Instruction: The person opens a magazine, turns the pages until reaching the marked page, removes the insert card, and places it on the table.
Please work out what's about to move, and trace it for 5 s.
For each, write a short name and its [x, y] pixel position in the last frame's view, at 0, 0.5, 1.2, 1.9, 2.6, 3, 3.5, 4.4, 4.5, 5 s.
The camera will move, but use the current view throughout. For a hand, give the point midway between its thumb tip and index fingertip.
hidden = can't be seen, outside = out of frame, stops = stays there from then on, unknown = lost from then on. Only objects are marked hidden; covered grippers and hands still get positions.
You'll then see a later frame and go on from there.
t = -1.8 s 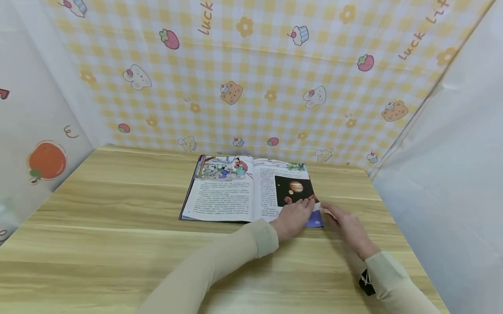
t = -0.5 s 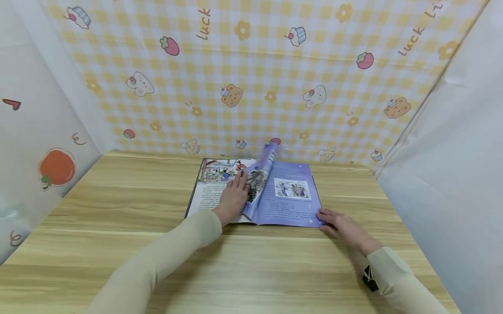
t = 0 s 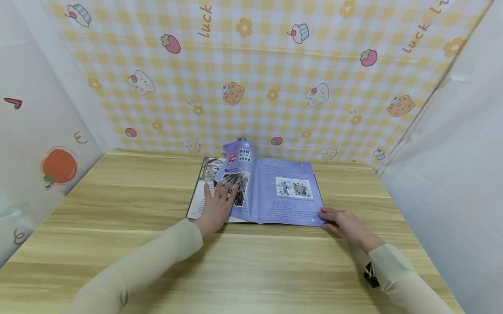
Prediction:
left hand: [228, 197] [216, 209] [254, 207] [308, 214] [315, 212] [312, 211] [294, 210] [288, 210] [284, 208] [262, 205]

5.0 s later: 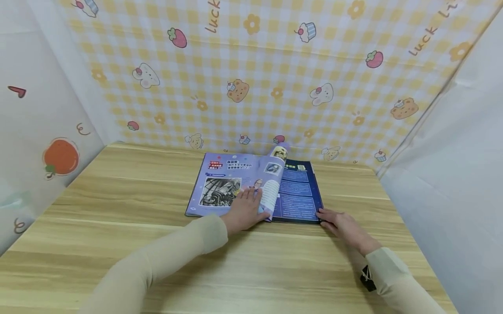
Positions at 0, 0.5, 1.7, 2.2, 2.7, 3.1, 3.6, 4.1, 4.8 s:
left hand: [262, 203] [239, 207] [226, 217] [226, 217] [226, 217] [236, 211] [297, 221] [306, 219] [307, 219]

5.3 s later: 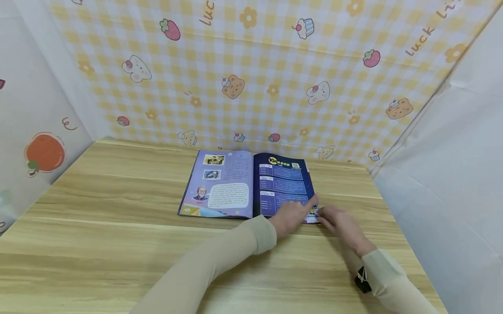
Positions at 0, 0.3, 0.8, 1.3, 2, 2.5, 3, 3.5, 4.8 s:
left hand: [310, 205] [306, 208] [295, 209] [274, 205] [239, 207] [220, 214] [220, 214] [221, 215] [226, 215]

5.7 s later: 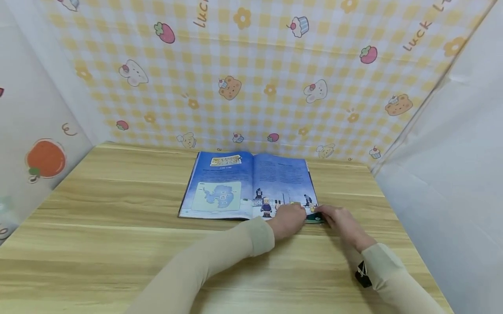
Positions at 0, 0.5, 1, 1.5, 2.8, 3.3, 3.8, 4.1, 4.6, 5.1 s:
left hand: [299, 221] [300, 203] [267, 183] [241, 186] [203, 212] [202, 208] [225, 202] [275, 213] [296, 212] [293, 201]

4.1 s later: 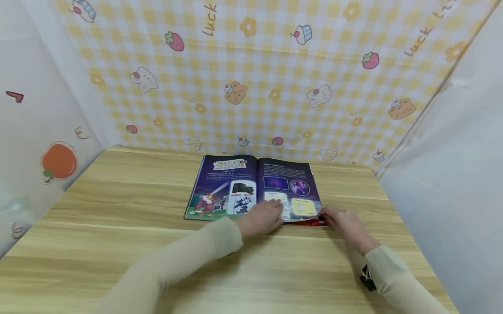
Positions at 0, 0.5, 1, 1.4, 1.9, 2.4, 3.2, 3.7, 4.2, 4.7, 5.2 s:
left hand: [279, 214] [300, 214] [297, 203] [279, 185] [250, 187] [230, 199] [232, 208] [231, 214] stops
right hand: [320, 217] [323, 215] [320, 218] [316, 223] [316, 223] [315, 222] [312, 219] [283, 191] [280, 192] stops

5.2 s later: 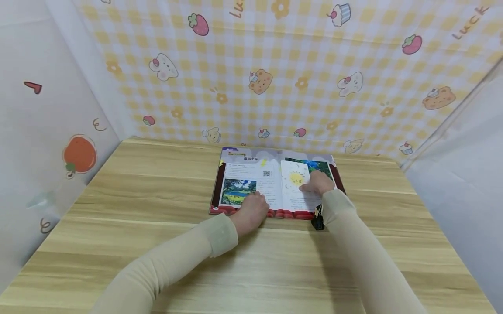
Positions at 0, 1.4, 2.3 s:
white card with yellow sun drawing: [296, 179] [367, 174] [363, 179]
right hand: [304, 187] [378, 177] [375, 191]

